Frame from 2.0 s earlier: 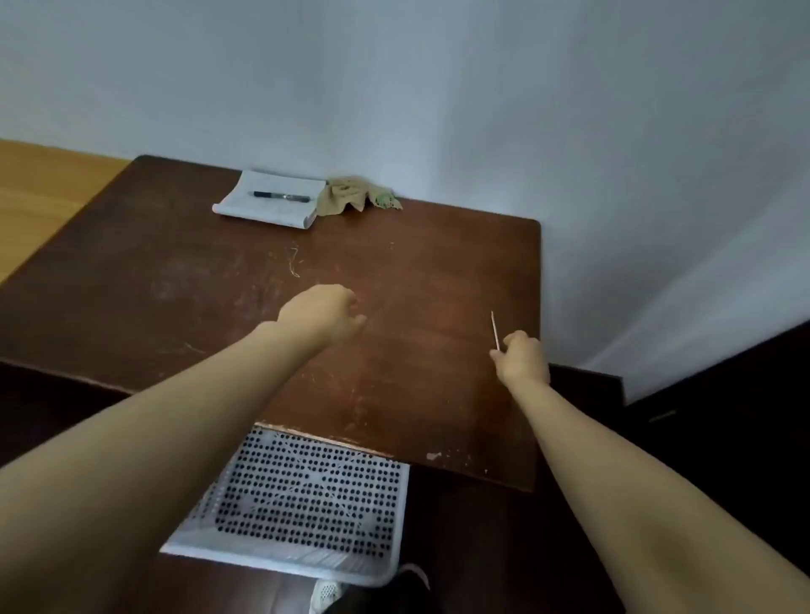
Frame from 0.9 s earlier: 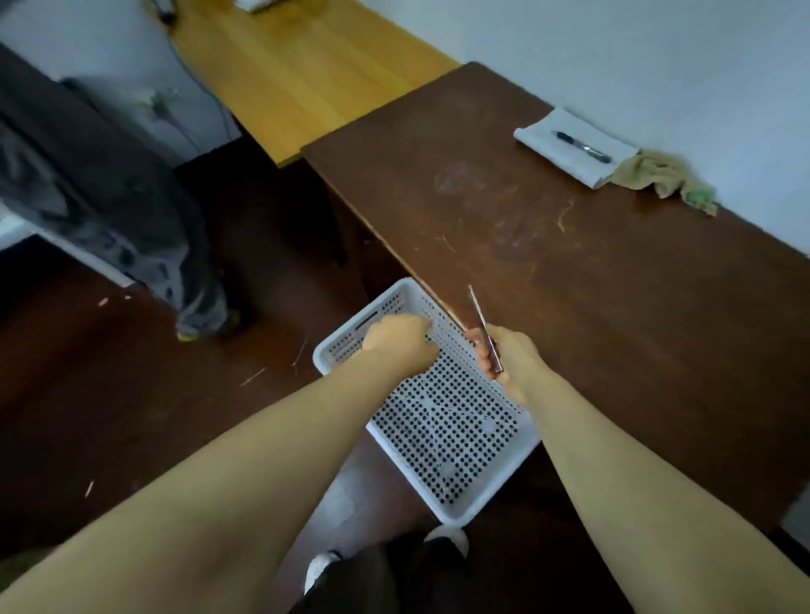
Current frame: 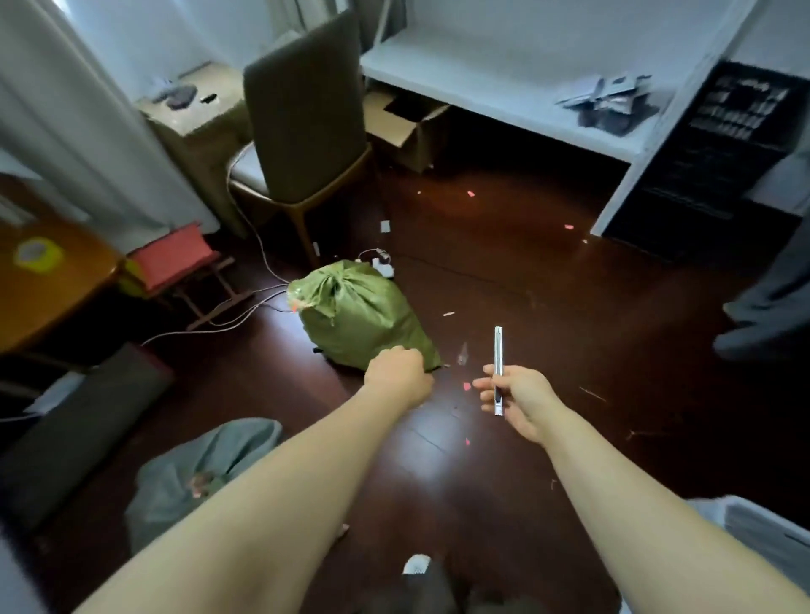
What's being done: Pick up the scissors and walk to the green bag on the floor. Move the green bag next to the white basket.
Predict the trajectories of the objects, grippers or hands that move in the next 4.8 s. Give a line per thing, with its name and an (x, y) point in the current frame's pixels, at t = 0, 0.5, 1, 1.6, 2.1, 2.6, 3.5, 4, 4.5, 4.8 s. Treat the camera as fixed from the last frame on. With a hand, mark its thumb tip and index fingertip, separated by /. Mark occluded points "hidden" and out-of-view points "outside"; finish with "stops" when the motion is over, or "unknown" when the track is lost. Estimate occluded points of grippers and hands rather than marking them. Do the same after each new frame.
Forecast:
slim silver utility knife: (499, 370) (372, 270) (367, 205) (342, 212) (310, 234) (318, 296) (348, 321) (352, 324) (450, 461) (545, 573)
green woven bag: (362, 319) (362, 319) (362, 319) (362, 319) (362, 319) (363, 318) (362, 329) (377, 344) (454, 433) (498, 499)
left hand: (425, 373)/(410, 367) (292, 284)/(286, 288) (293, 197)/(288, 203) (311, 182)/(312, 188) (300, 217)/(308, 222) (328, 266)/(340, 265) (339, 273)/(349, 272) (349, 257)/(364, 258) (432, 351)/(453, 351) (502, 433)/(528, 431)
right hand: (494, 387)/(485, 375) (374, 282)/(364, 273) (365, 211)/(357, 207) (328, 213)/(337, 214) (299, 233)/(306, 231) (308, 288)/(307, 289) (337, 319)/(342, 321) (337, 318)/(345, 323) (432, 451)/(441, 452) (522, 562)/(528, 562)

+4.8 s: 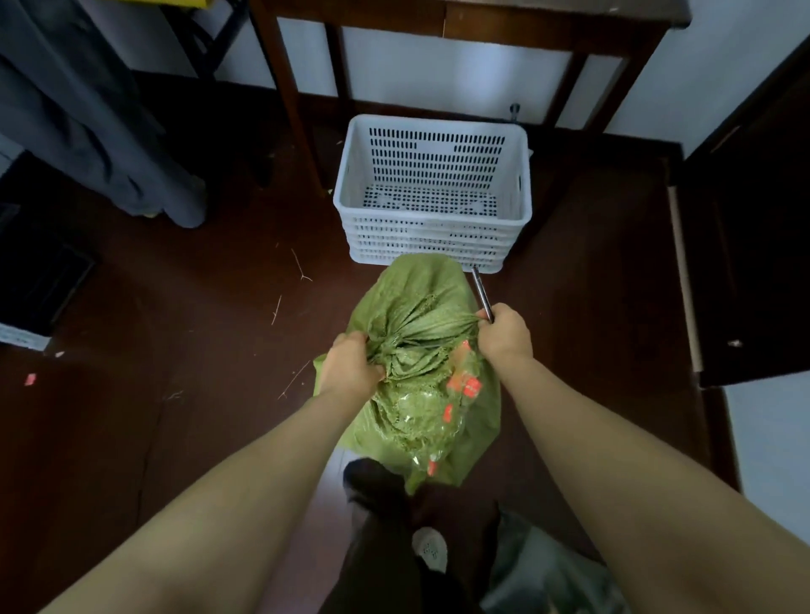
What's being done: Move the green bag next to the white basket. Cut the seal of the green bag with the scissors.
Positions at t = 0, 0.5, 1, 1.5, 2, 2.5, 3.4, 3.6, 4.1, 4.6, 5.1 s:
slim silver utility knife: (483, 297) (478, 223) (456, 222) (434, 222) (479, 211) (494, 213) (489, 222) (490, 220) (498, 219) (483, 219) (487, 227)
green woven bag: (418, 365) (432, 303) (436, 302) (425, 296) (432, 291) (426, 296) (429, 289) (428, 288) (432, 285) (437, 279) (432, 278)
left hand: (379, 368)/(365, 342) (425, 276)/(409, 267) (449, 273)/(430, 272) (446, 275)/(424, 278) (453, 271)/(415, 239) (451, 246)/(443, 246) (434, 222)/(437, 197) (446, 219)/(438, 198) (446, 218)/(435, 222) (459, 246)/(450, 224) (448, 220)/(437, 231)
right hand: (486, 317)/(481, 314) (485, 233)/(480, 237) (462, 227)/(458, 233) (448, 227)/(444, 229) (474, 221)/(478, 224) (485, 220)/(487, 214) (489, 230)/(483, 230) (491, 226)/(485, 229) (480, 229)/(483, 226) (459, 219)/(472, 225) (470, 228)/(470, 233)

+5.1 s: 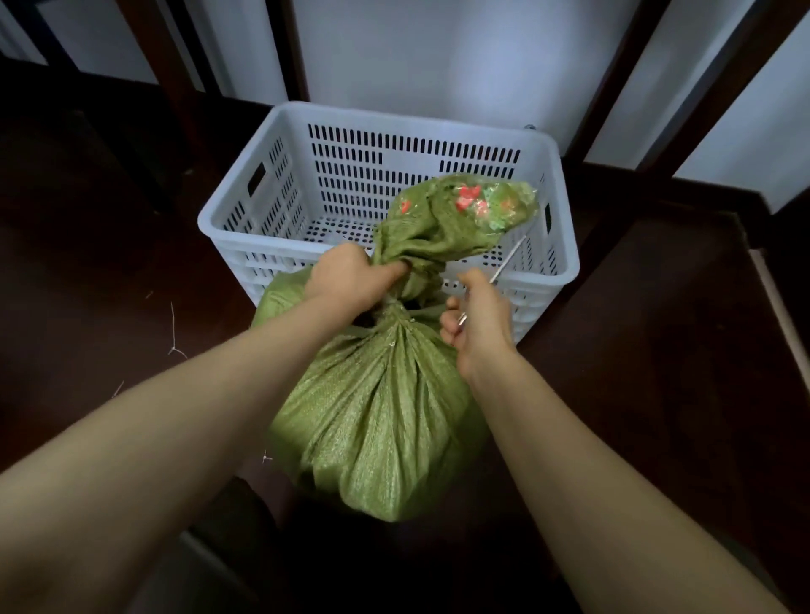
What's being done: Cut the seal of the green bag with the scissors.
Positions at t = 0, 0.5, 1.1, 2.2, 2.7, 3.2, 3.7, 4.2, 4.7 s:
slim silver utility knife: (492, 280) (423, 283) (418, 283) (452, 251) (440, 297) (446, 297) (428, 322) (434, 315) (418, 316)
green woven bag: (383, 373) (358, 378) (358, 381) (378, 379) (377, 377) (380, 377) (387, 375) (388, 374) (382, 374)
left hand: (403, 258)/(374, 282) (352, 243)/(311, 301) (330, 315)/(312, 247) (377, 325)/(381, 287) (379, 314)/(367, 254) (388, 318)/(378, 276) (388, 332)/(385, 282) (401, 336)/(385, 279) (401, 320)/(376, 287)
right hand: (454, 281)/(454, 291) (357, 329)/(400, 310) (356, 326)/(397, 309) (429, 249)/(424, 293) (433, 312)/(419, 298) (441, 307)/(427, 298) (426, 331)/(423, 342) (440, 325)/(430, 345) (422, 325)/(423, 349)

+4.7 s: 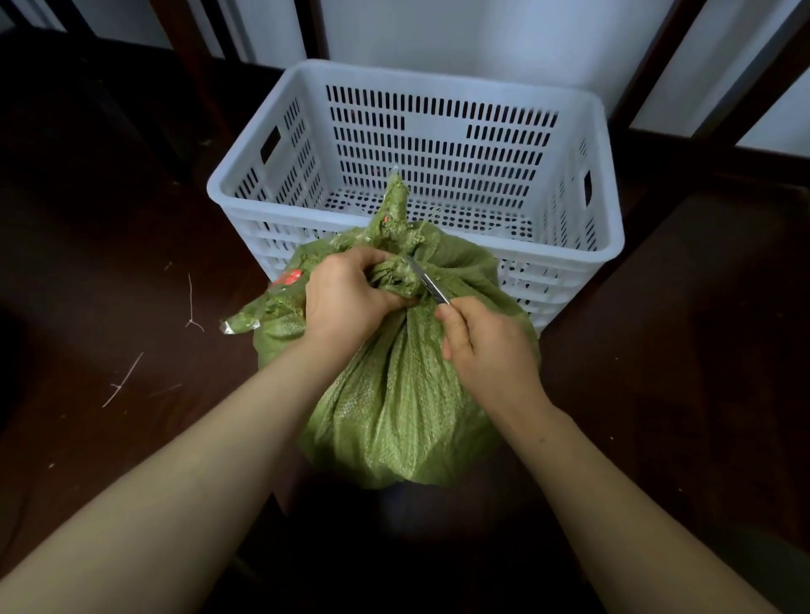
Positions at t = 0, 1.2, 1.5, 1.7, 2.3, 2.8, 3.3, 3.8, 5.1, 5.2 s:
slim silver utility knife: (437, 291) (437, 299) (433, 305) (432, 288) (438, 316) (447, 307) (432, 293) (438, 313) (438, 316) (440, 307)
left hand: (418, 296)/(391, 259) (416, 303)/(392, 281) (402, 302)/(389, 280) (418, 306)/(403, 284) (401, 298)/(391, 274) (413, 292)/(391, 268) (415, 294)/(393, 276) (410, 293)/(391, 271) (413, 290)/(391, 269) (423, 291)/(396, 275)
right hand: (441, 302)/(441, 328) (453, 317)/(451, 321) (449, 323)/(449, 327) (447, 307)/(446, 311) (434, 321)/(442, 341) (448, 318)/(455, 357) (442, 309)/(446, 318) (437, 326)/(443, 336) (432, 325)/(439, 341) (435, 316)/(441, 331)

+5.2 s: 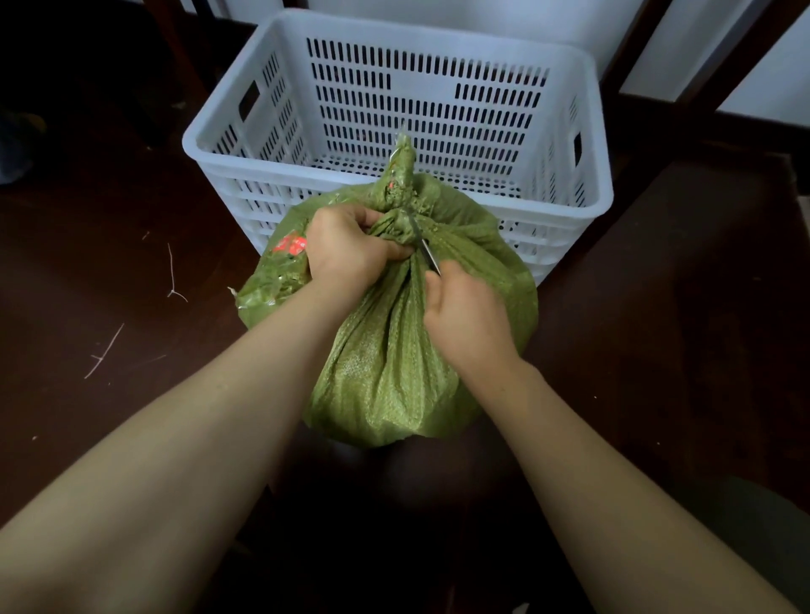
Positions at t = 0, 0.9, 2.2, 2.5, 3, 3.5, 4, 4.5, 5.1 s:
slim silver utility knife: (430, 257) (429, 252) (466, 206) (460, 189) (455, 192) (473, 194) (454, 205) (467, 206) (467, 246)
left hand: (413, 244)/(384, 228) (411, 242)/(386, 227) (409, 226)/(405, 193) (395, 230)/(400, 196) (412, 236)/(408, 186) (407, 223)/(418, 201) (400, 198)/(422, 188) (407, 204)/(401, 225) (417, 203)/(411, 215)
right hand: (425, 266)/(431, 282) (423, 260)/(431, 279) (418, 244)/(430, 226) (432, 215)/(438, 226) (431, 203)/(438, 221) (449, 212)/(446, 214) (422, 245)/(432, 224) (429, 239)/(433, 226) (485, 250)/(470, 279)

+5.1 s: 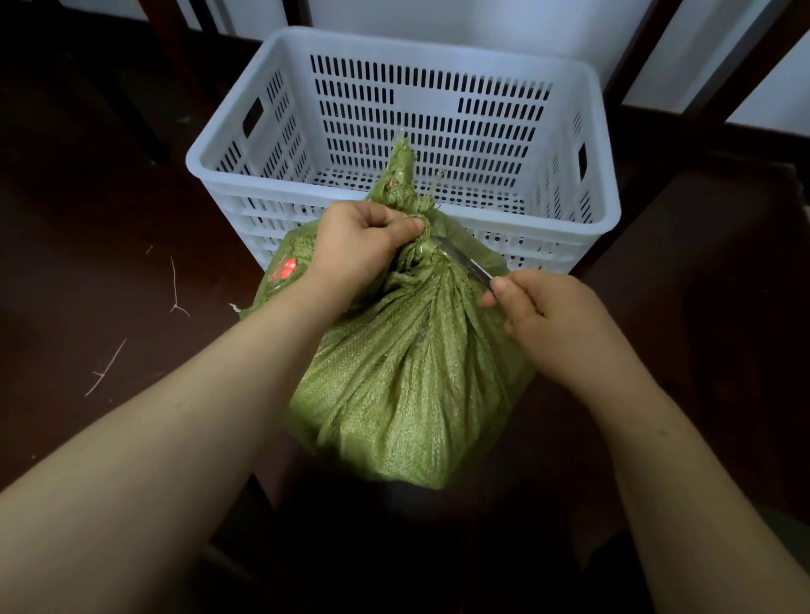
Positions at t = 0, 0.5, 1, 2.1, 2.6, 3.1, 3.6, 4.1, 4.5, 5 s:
slim silver utility knife: (475, 270) (473, 258) (457, 251) (482, 221) (468, 266) (467, 276) (461, 267) (465, 267) (455, 252) (485, 215)
green woven bag: (405, 348) (408, 345) (410, 341) (404, 337) (403, 339) (401, 337) (396, 334) (398, 341) (396, 342) (412, 344)
left hand: (422, 224)/(416, 236) (423, 218)/(416, 229) (414, 208)/(409, 225) (397, 219)/(404, 225) (399, 209)/(401, 212) (404, 202)/(405, 204) (405, 204)/(405, 211) (415, 209)/(414, 213) (421, 233)/(421, 235) (414, 204)/(428, 195)
right hand: (493, 274)/(478, 303) (491, 253)/(491, 288) (475, 256)/(485, 290) (435, 256)/(445, 252) (472, 283)/(473, 300) (478, 285)/(485, 326) (466, 280)/(465, 272) (476, 283)/(472, 268) (461, 260)/(458, 246) (438, 257)/(461, 237)

